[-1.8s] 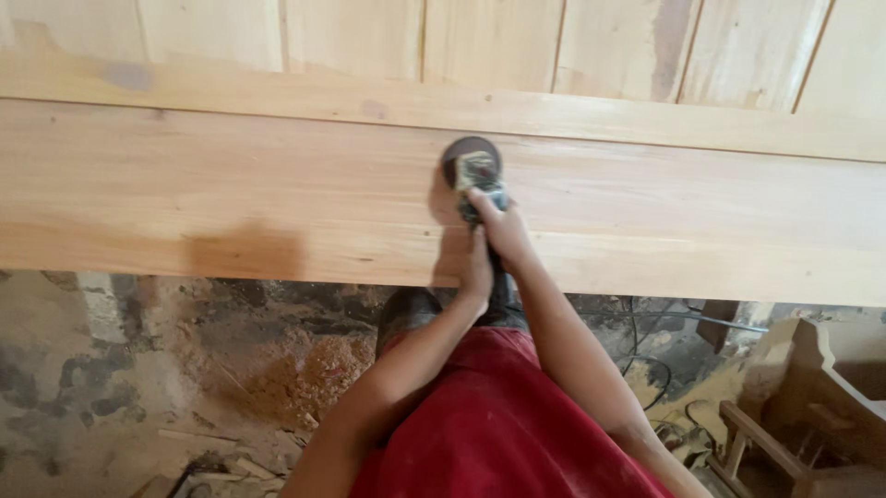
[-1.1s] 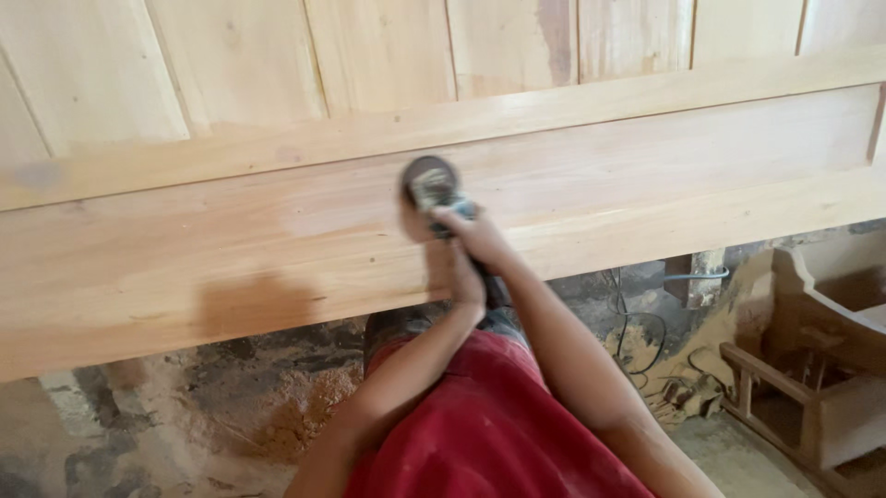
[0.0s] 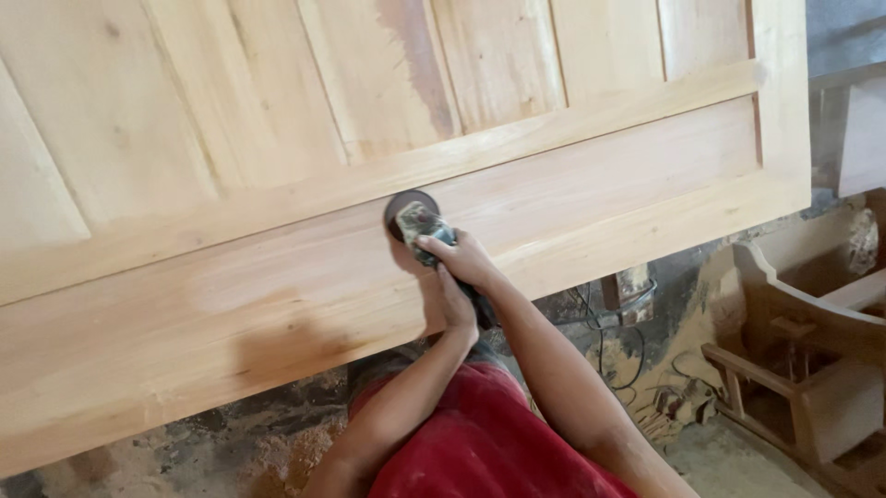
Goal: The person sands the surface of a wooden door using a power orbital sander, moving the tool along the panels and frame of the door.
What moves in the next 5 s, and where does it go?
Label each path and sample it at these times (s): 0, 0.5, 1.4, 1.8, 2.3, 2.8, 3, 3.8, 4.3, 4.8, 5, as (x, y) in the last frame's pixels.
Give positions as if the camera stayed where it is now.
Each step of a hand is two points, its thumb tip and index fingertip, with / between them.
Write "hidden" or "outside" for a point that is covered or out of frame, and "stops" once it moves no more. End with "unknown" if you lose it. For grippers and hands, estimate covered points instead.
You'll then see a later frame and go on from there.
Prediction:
corded power sander with dark round disc: (435, 246) (572, 211) (404, 255) (150, 322) (120, 328) (302, 282) (364, 264) (397, 277) (120, 344) (113, 353) (239, 323)
left hand: (438, 268)/(454, 255) (580, 221)/(576, 238) (406, 273)/(422, 261) (168, 341)/(205, 319) (135, 350)/(180, 326) (312, 302)/(338, 291) (368, 285)/(388, 276) (393, 296)/(400, 283) (129, 366)/(174, 351) (129, 370)/(160, 347) (244, 342)/(266, 322)
right hand: (423, 239)/(432, 243) (575, 191)/(560, 206) (388, 246)/(392, 252) (92, 332)/(147, 322) (53, 346)/(114, 337) (273, 281)/(289, 280) (347, 258)/(354, 260) (391, 262)/(391, 260) (61, 352)/(93, 341) (46, 373)/(90, 357) (204, 325)/(226, 318)

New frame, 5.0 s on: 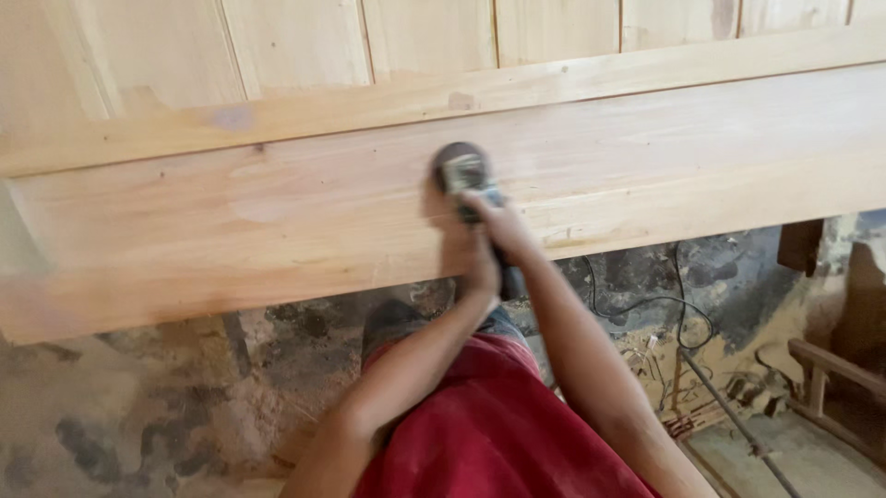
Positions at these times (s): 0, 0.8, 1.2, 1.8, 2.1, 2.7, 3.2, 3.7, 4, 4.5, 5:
corded power sander with dark round disc: (476, 206) (555, 206) (408, 213) (223, 236) (274, 234) (534, 212) (670, 193) (522, 203) (381, 216) (183, 248) (191, 208)
left hand: (477, 226)/(480, 217) (553, 227)/(555, 236) (412, 238)/(425, 240) (247, 262)/(279, 248) (292, 263)/(315, 249) (535, 232)/(536, 226) (670, 212)/(652, 215) (522, 227)/(528, 226) (389, 239)/(404, 234) (211, 268)/(241, 253) (259, 247)/(291, 241)
right hand: (467, 195)/(466, 199) (558, 192)/(542, 201) (394, 204)/(390, 209) (165, 241)/(201, 238) (227, 236)/(265, 230) (534, 202)/(529, 209) (678, 176)/(654, 181) (513, 194)/(505, 201) (357, 208)/(363, 215) (123, 251)/(146, 254) (150, 219)/(191, 210)

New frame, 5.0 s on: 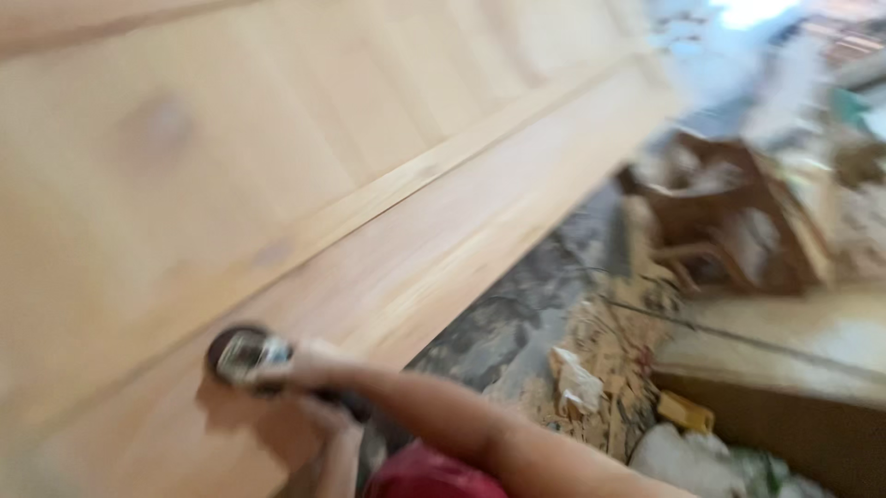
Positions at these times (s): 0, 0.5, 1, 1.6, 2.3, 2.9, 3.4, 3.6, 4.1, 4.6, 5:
corded power sander with dark round disc: (277, 367) (360, 318) (322, 343) (434, 270) (276, 376) (169, 450) (201, 429) (249, 396) (304, 363) (167, 449) (230, 405)
left hand: (354, 365)/(366, 352) (355, 351)/(357, 342) (331, 365)/(341, 347) (439, 282)/(436, 279) (290, 391)/(305, 380) (190, 463)/(220, 437) (225, 443)/(251, 417) (269, 412)/(289, 396) (308, 380)/(314, 371) (189, 467)/(219, 437) (246, 419)/(276, 398)
right hand: (262, 388)/(272, 371) (328, 329)/(332, 336) (305, 343)/(317, 343) (432, 252)/(422, 261) (248, 375)/(253, 384) (118, 465)/(141, 469) (152, 446)/(171, 443) (217, 399)/(229, 406) (277, 358)/(279, 373) (116, 471)/(145, 467) (191, 413)/(210, 412)

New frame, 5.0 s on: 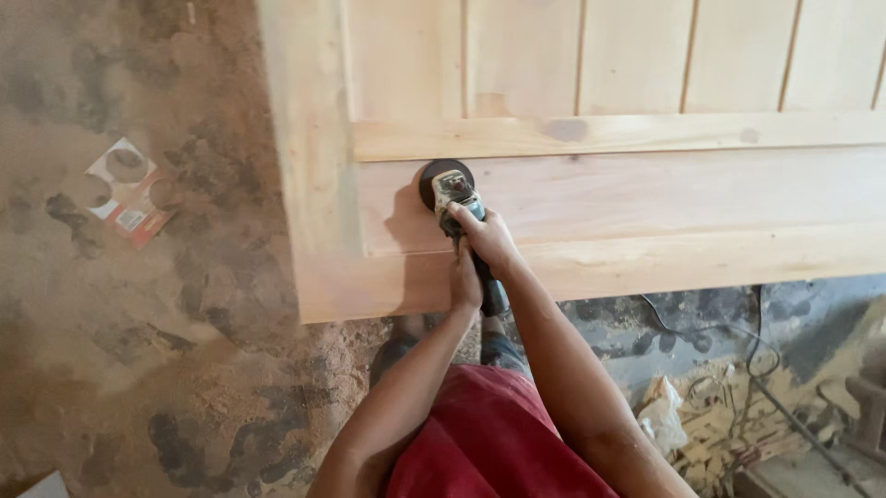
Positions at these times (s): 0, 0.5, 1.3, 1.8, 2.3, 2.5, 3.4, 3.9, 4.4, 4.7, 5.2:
corded power sander with dark round disc: (462, 221) (559, 215) (557, 215) (580, 215) (647, 229) (593, 229) (412, 244) (424, 255) (543, 248) (507, 245) (415, 254)
left hand: (461, 241)/(481, 240) (551, 235)/(552, 230) (553, 229)/(555, 225) (576, 234)/(578, 231) (648, 242)/(633, 237) (588, 247)/(580, 244) (414, 262)/(432, 264) (426, 279)/(441, 275) (541, 270)/(545, 272) (505, 269)/(510, 270) (416, 282)/(434, 279)
right hand: (454, 207)/(453, 217) (567, 199)/(555, 210) (559, 201)/(548, 209) (587, 200)/(572, 211) (665, 209)/(635, 216) (603, 212)/(580, 219) (397, 233)/(394, 243) (414, 250)/(413, 257) (542, 236)/(528, 243) (503, 237)/(494, 245) (399, 249)/(399, 255)

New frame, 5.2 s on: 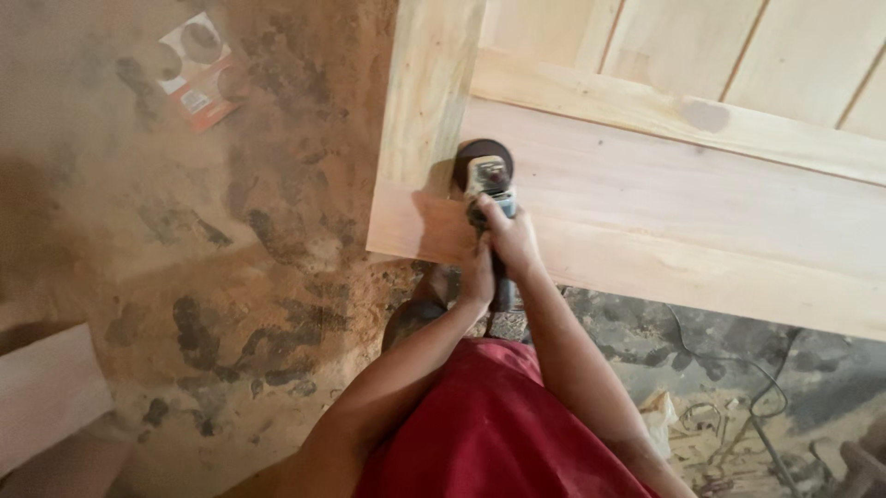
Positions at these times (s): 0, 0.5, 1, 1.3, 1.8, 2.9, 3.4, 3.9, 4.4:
corded power sander with dark round disc: (493, 209) (542, 230) (724, 262) (717, 259) (573, 229) (775, 268) (843, 280) (687, 239) outside
left hand: (483, 238)/(498, 239) (533, 251)/(546, 255) (717, 282)/(705, 291) (710, 281)/(702, 285) (566, 254)/(576, 266) (765, 288)/(756, 289) (840, 299)/(816, 302) (667, 266)/(673, 256) outside
right hand: (486, 200)/(479, 206) (547, 219)/(538, 222) (740, 251)/(713, 248) (731, 250)/(704, 248) (575, 221)/(562, 229) (794, 260)/(769, 260) (862, 271)/(826, 270) (724, 242)/(706, 239) outside

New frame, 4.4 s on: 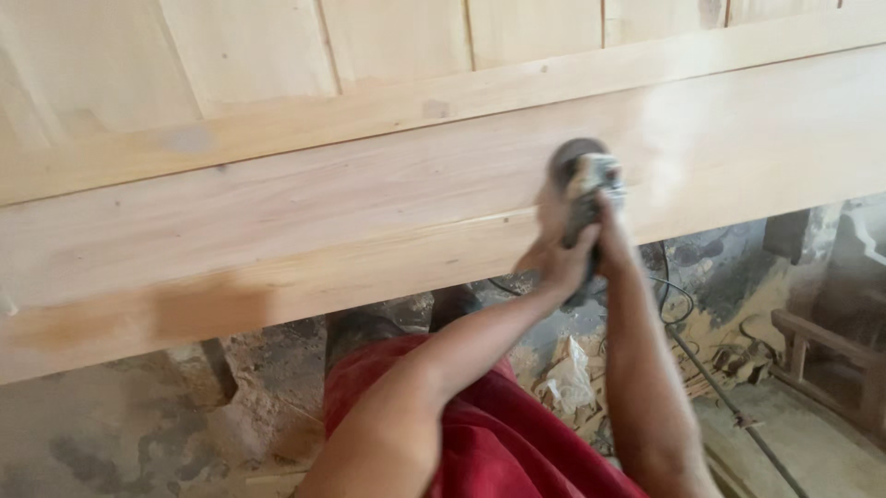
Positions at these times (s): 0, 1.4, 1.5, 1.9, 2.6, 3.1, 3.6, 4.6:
corded power sander with dark round disc: (590, 208) (604, 192) (656, 188) (758, 171) (649, 138) (359, 265) (194, 333) outside
left hand: (589, 229)/(578, 228) (600, 215)/(600, 208) (657, 207)/(646, 197) (763, 192)/(735, 205) (663, 170)/(651, 181) (366, 294)/(389, 291) (206, 357)/(263, 340) outside/(66, 493)
right hand: (600, 195)/(583, 202) (618, 182)/(601, 188) (665, 177)/(644, 183) (777, 153)/(744, 162) (675, 110)/(634, 120) (354, 241)/(349, 253) (168, 378)/(165, 358) outside/(43, 494)

